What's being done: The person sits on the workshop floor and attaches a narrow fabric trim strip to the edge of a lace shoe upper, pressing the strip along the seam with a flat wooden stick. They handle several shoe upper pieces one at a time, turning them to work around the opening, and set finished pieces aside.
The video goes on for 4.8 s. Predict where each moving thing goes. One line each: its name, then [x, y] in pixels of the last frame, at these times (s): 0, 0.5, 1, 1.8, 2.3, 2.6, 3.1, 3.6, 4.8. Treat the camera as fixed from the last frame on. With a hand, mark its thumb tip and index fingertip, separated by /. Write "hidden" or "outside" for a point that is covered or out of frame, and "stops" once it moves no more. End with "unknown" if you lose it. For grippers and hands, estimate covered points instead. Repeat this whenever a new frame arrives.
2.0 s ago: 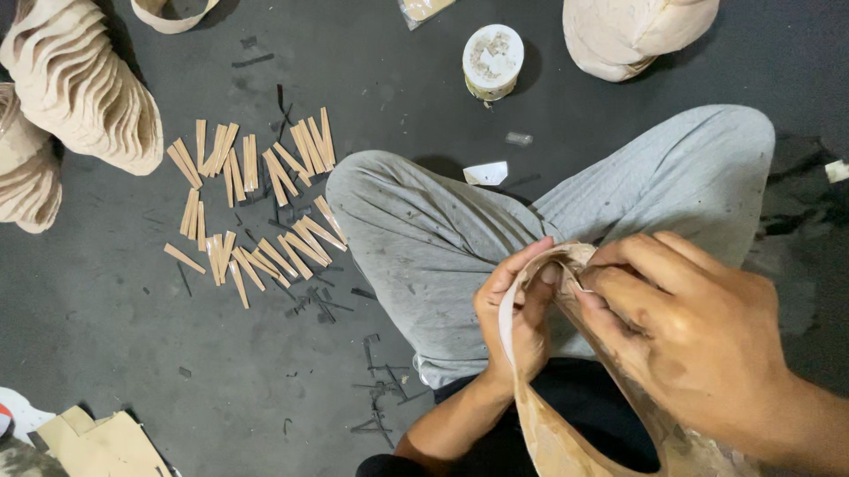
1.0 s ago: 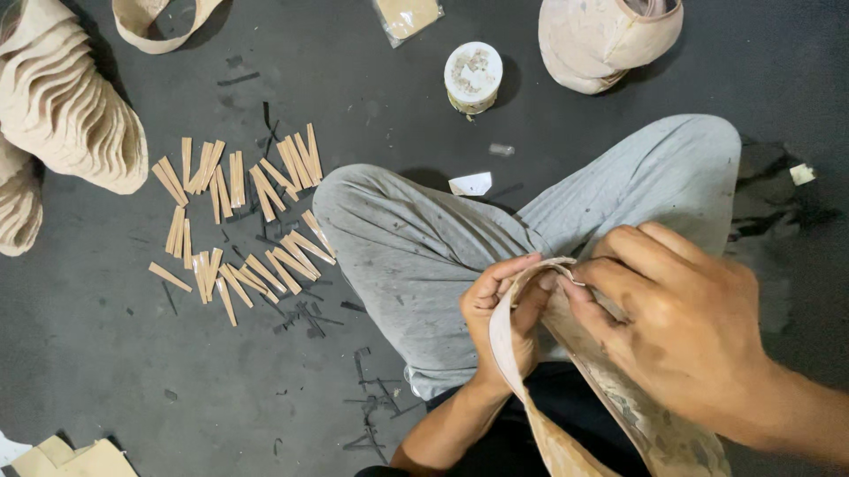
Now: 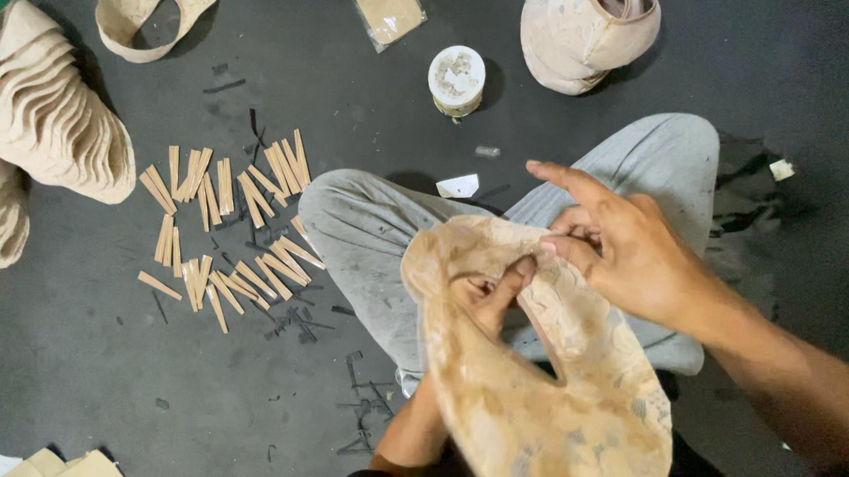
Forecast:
beige lace shoe upper: [550, 364] [591, 340] [687, 277] [668, 325] [615, 343] [599, 336] [574, 251] [562, 318] [562, 298]
left hand: [520, 271]/[526, 264] [525, 264]/[526, 257] [517, 246]/[525, 241] [516, 231]/[514, 225] [526, 243]/[520, 234] [521, 230]/[517, 224] [486, 219]/[458, 152] [493, 229]/[476, 177] [507, 218]/[510, 199]
right hand: [538, 241]/[526, 156] [548, 259]/[555, 245] [568, 243]/[570, 224] [570, 245]/[572, 235] [548, 246]/[538, 236] [551, 250]/[537, 227] [595, 190]/[578, 164] [587, 195]/[567, 174] [545, 235]/[536, 199]

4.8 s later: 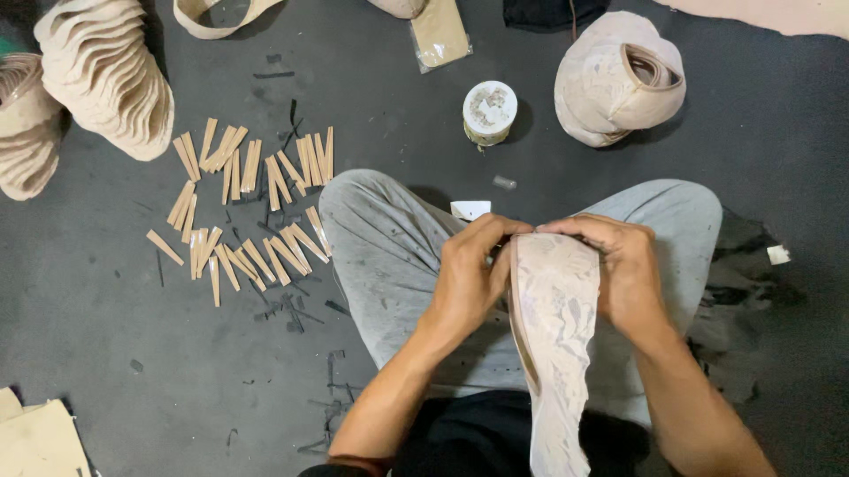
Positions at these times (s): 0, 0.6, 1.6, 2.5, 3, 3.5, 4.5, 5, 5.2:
beige lace shoe upper: [554, 331] [573, 302] [566, 214] [622, 223] [606, 232] [597, 238] [608, 218] [662, 190] [607, 189]
left hand: [515, 246]/[523, 228] [505, 226]/[507, 208] [536, 280]/[536, 261] [538, 295]/[539, 273] [535, 291]/[539, 271] [536, 291]/[538, 265] [566, 309]/[519, 224] [508, 260]/[489, 202] [479, 252]/[481, 202]
right hand: [548, 270]/[546, 234] [579, 234]/[569, 209] [579, 268]/[575, 241] [579, 290]/[575, 263] [570, 269]/[583, 226] [563, 267]/[570, 231] [605, 253]/[567, 221] [514, 300]/[497, 226] [645, 368]/[652, 269]

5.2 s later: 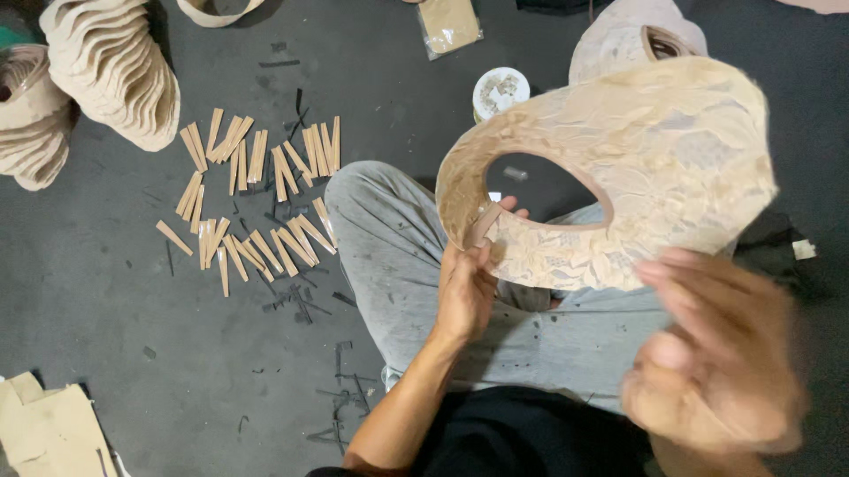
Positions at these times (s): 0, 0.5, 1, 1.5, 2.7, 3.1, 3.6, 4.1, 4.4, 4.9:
beige lace shoe upper: [624, 179] [442, 330] [472, 356] [491, 251] [580, 202] [593, 200] [589, 202] [575, 252] [608, 205] [596, 225]
left hand: [488, 245]/[491, 193] [488, 229]/[498, 223] [497, 256]/[515, 242] [475, 214]/[481, 218] [542, 258]/[539, 218] [541, 256]/[542, 235] [535, 271]/[538, 253] [526, 276]/[517, 272] [545, 273]/[529, 243] [524, 257]/[530, 256]
right hand: [665, 373]/[675, 268] [588, 222]/[567, 190] [548, 254]/[549, 214] [621, 395]/[649, 209] [593, 242]/[575, 212] [571, 263]/[571, 231] [572, 280]/[568, 247] [588, 273]/[572, 242] [581, 274]/[588, 240] [591, 278]/[597, 240]

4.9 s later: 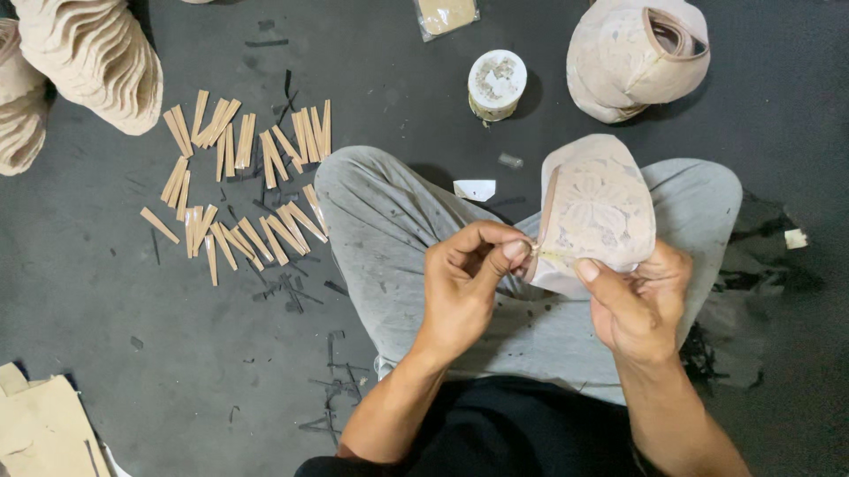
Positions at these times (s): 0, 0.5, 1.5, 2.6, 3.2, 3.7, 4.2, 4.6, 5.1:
beige lace shoe upper: [593, 212] [610, 191] [599, 220] [599, 203] [587, 223] [595, 193] [672, 171] [667, 181] [543, 322]
left hand: [519, 245]/[526, 243] [521, 241]/[537, 228] [537, 269]/[547, 258] [544, 269]/[542, 241] [528, 258]/[547, 231] [495, 239]/[492, 209] [513, 236]/[496, 175] [484, 254]/[498, 179] [418, 210]/[510, 189]
right hand: [587, 266]/[594, 227] [592, 260]/[597, 226] [590, 263]/[591, 235] [611, 251]/[587, 222] [592, 248]/[577, 212] [597, 230]/[591, 178] [558, 243]/[545, 213] [645, 237]/[677, 187] [598, 317]/[599, 277]

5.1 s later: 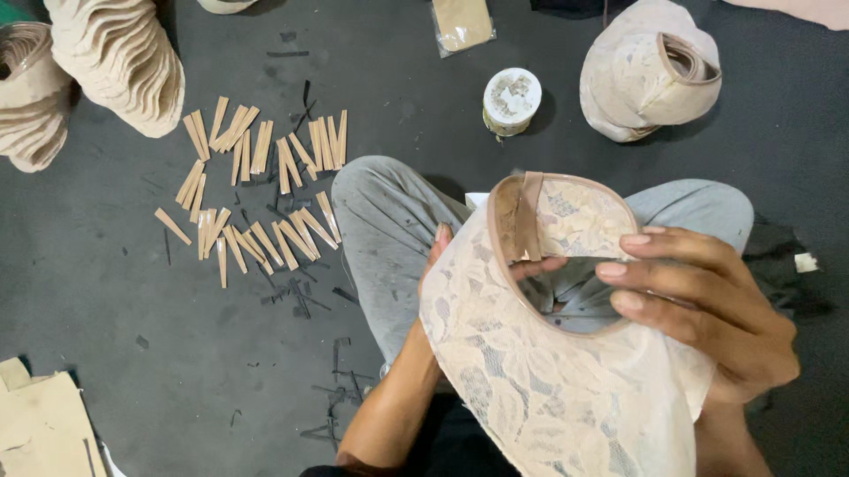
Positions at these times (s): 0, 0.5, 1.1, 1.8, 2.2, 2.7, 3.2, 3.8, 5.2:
beige lace shoe upper: [557, 338] [535, 357] [533, 357] [538, 357] [541, 361] [615, 184] [587, 263] [560, 267] [595, 288]
left hand: [434, 222]/[525, 205] [442, 220]/[526, 202] [453, 224]/[534, 206] [483, 246]/[544, 227] [499, 268]/[542, 233] [491, 248]/[494, 211] [479, 204]/[472, 179] [487, 246]/[482, 232] [558, 284]/[550, 263]
right hand: [615, 334]/[615, 296] [606, 350]/[583, 330] [594, 355]/[581, 337] [613, 330]/[594, 316] [608, 345]/[598, 322] [642, 220]/[671, 171] [621, 262]/[599, 237] [620, 282]/[611, 256] [648, 327]/[611, 248]

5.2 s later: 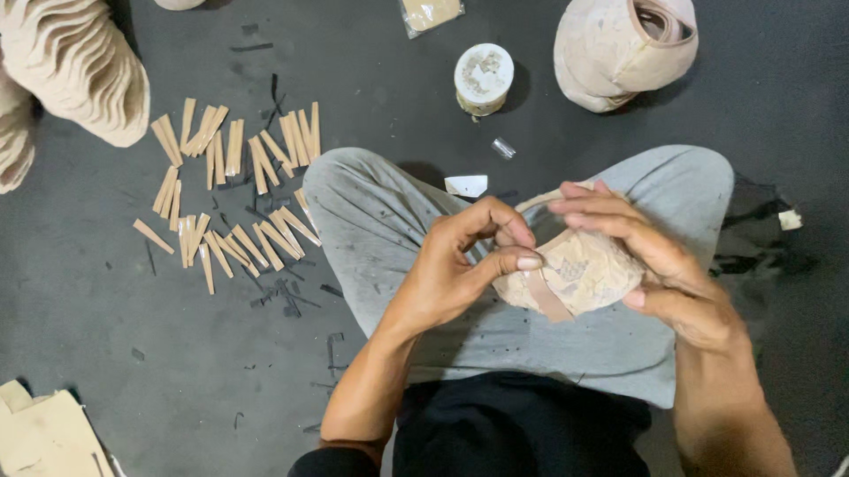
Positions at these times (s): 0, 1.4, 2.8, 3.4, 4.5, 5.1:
beige lace shoe upper: [570, 265] [551, 167] [617, 189] [646, 189] [592, 289] [592, 303]
left hand: [533, 264]/[525, 243] [550, 278]/[523, 214] [474, 246]/[471, 231] [474, 232]/[464, 224] [442, 162]/[470, 138] [441, 170]/[486, 135]
right hand: [625, 300]/[584, 223] [555, 257]/[557, 242] [763, 172]/[733, 155] [769, 135]/[739, 102] [734, 307]/[717, 273] [742, 306]/[720, 274]

